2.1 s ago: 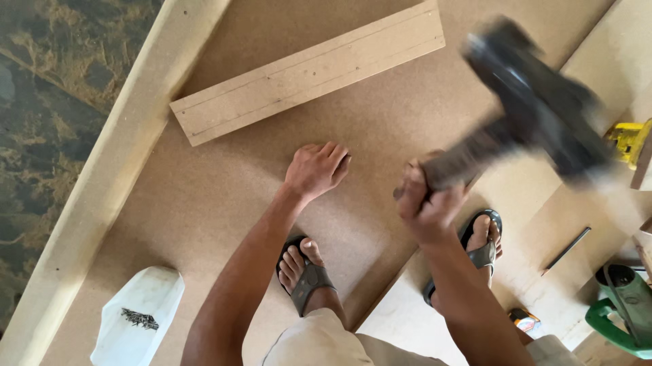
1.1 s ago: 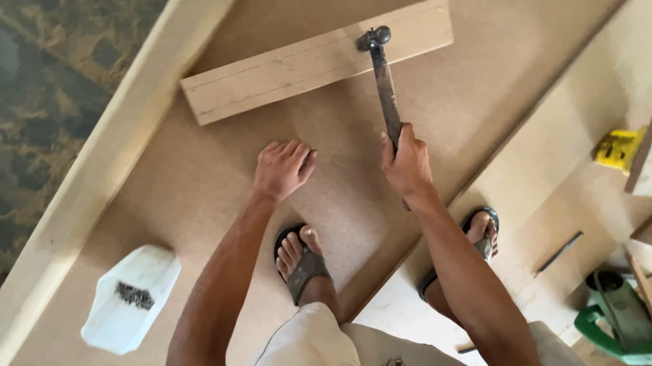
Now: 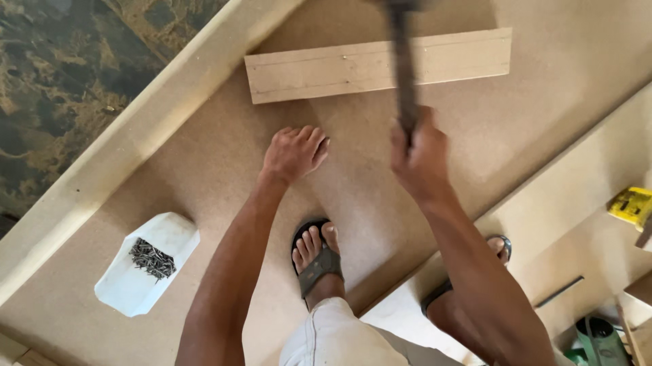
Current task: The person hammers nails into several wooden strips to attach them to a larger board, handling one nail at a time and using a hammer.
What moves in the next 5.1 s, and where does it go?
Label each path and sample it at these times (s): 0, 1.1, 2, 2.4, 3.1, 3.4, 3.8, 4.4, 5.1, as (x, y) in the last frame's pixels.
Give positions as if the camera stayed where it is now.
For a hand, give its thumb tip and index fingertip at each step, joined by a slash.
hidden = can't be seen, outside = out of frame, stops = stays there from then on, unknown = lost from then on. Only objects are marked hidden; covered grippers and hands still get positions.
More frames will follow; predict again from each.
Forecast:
ball-peen hammer: (405, 81) (387, 114) (411, 120) (429, 125) (400, 155) (393, 135) (492, 159) (511, 151) (512, 153)
wooden strip with pencil lines: (379, 66) (379, 66) (379, 66) (379, 66) (379, 66) (379, 66) (381, 69) (391, 72) (379, 88)
left hand: (327, 142)/(317, 139) (327, 146)/(317, 145) (326, 142)/(316, 142) (328, 144)/(316, 143) (327, 145)/(317, 146) (328, 154)/(318, 153) (367, 102)/(371, 54) (372, 95)/(367, 53) (363, 124)/(358, 63)
right hand: (398, 127)/(408, 123) (386, 145)/(397, 138) (392, 175)/(402, 170) (408, 162)/(416, 159) (384, 175)/(392, 172) (389, 170)/(399, 163) (467, 178)/(489, 177) (476, 161)/(520, 143) (490, 157)/(533, 149)

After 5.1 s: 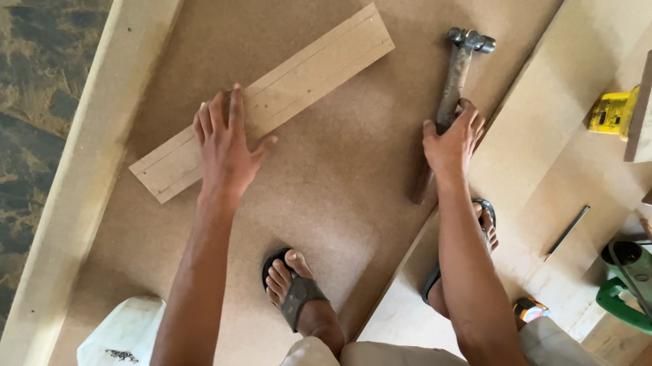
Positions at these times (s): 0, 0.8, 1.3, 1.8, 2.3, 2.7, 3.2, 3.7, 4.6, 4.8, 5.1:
wooden strip with pencil lines: (267, 102) (284, 136) (282, 139) (284, 138) (280, 138) (278, 132) (271, 149) (276, 166) (334, 110) (338, 121) (327, 139)
left hand: (276, 140)/(238, 84) (292, 144)/(278, 148) (290, 146)/(278, 150) (291, 143)/(280, 147) (280, 153)/(278, 144) (199, 200)/(182, 193) (200, 215)/(168, 200) (248, 273)/(217, 263) (367, 268)/(381, 254) (382, 288)/(393, 249) (369, 281)/(358, 231)
right hand: (428, 120)/(468, 95) (429, 122)/(466, 93) (391, 98)/(396, 52) (364, 113)/(377, 64) (350, 130)/(362, 77) (348, 121)/(369, 60) (350, 124)/(374, 82) (339, 99)/(353, 75) (324, 137)/(379, 84) (342, 136)/(361, 95) (337, 142)/(336, 104)

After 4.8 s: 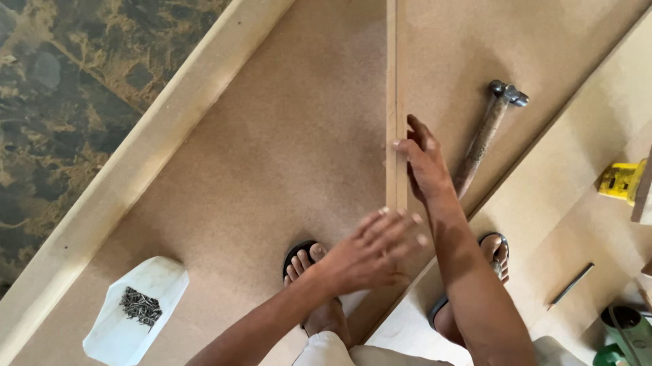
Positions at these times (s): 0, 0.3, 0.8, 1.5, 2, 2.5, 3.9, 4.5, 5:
ball-peen hammer: (480, 142) (480, 142) (480, 142) (479, 142) (449, 151) (435, 124) (430, 105) (420, 105) (405, 105)
wooden strip with pencil lines: (396, 127) (389, 138) (400, 117) (288, 131) (283, 132) (285, 138) (287, 131) stops
left hand: (406, 287)/(426, 248) (394, 279)/(395, 227) (316, 234)/(318, 206) (200, 197)/(202, 184) (358, 133)/(349, 101) (357, 131)/(354, 100) (354, 131)/(354, 98) (353, 128)/(354, 95) (355, 136)/(355, 100)
right hand: (395, 142)/(412, 115) (391, 146)/(390, 118) (373, 134)/(414, 118) (453, 149)/(495, 131) (451, 153)/(458, 127) (424, 151)/(457, 117) (423, 141)/(451, 105) (414, 138)/(440, 98) (402, 127)/(421, 87)

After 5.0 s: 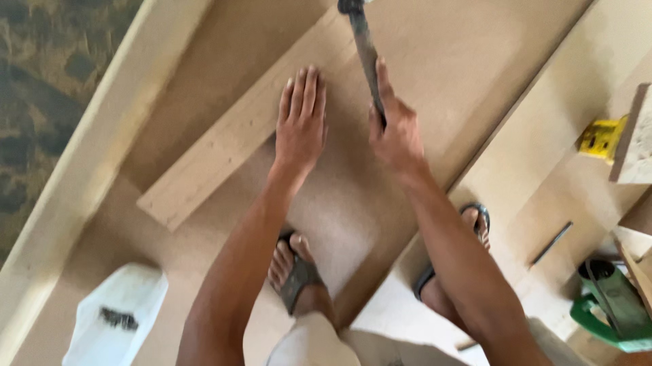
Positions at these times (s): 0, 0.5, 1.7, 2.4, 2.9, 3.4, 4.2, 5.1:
ball-peen hammer: (373, 81) (372, 83) (414, 82) (404, 88) (442, 86) (365, 85) (329, 111) (287, 139)
wooden strip with pencil lines: (251, 118) (252, 121) (285, 74) stops
left hand: (323, 117)/(319, 78) (323, 120)/(322, 81) (366, 137)/(371, 112) (324, 166)/(321, 167) (285, 172)/(283, 174) (267, 171)/(261, 170) (275, 173)/(268, 171) (252, 190)/(247, 189)
right hand: (371, 106)/(386, 61) (372, 109)/(386, 62) (404, 114)/(421, 88) (384, 121)/(394, 111) (394, 137)/(400, 132) (334, 137)/(345, 132) (318, 145)/(334, 141) (275, 181)/(282, 168)

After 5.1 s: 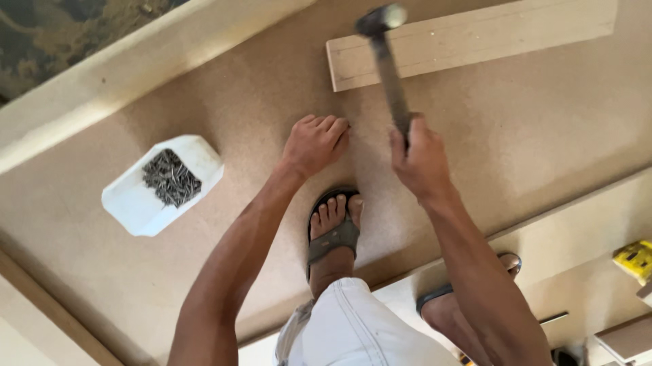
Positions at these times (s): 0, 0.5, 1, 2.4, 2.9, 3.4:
ball-peen hammer: (394, 97) (396, 112) (519, 150) (530, 141) stops
wooden strip with pencil lines: (474, 39) (474, 39) (488, 20) outside outside outside
left hand: (346, 125)/(343, 121) (348, 121)/(344, 117) (376, 82)/(379, 23) outside outside outside
right hand: (388, 127)/(401, 119) (394, 142)/(406, 132) (489, 158)/(500, 165) outside outside outside

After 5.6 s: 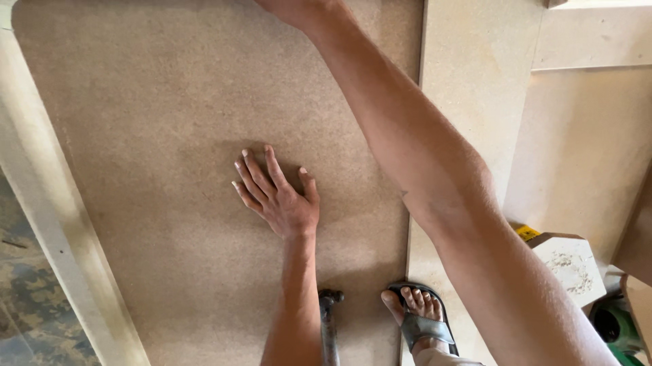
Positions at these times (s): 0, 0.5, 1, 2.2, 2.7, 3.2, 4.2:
ball-peen hammer: (329, 336) (329, 336) (329, 336) (320, 314) outside outside outside
left hand: (301, 167)/(265, 147) (301, 167)/(265, 147) (303, 166)/(265, 145) (335, 293)/(317, 291) outside outside outside

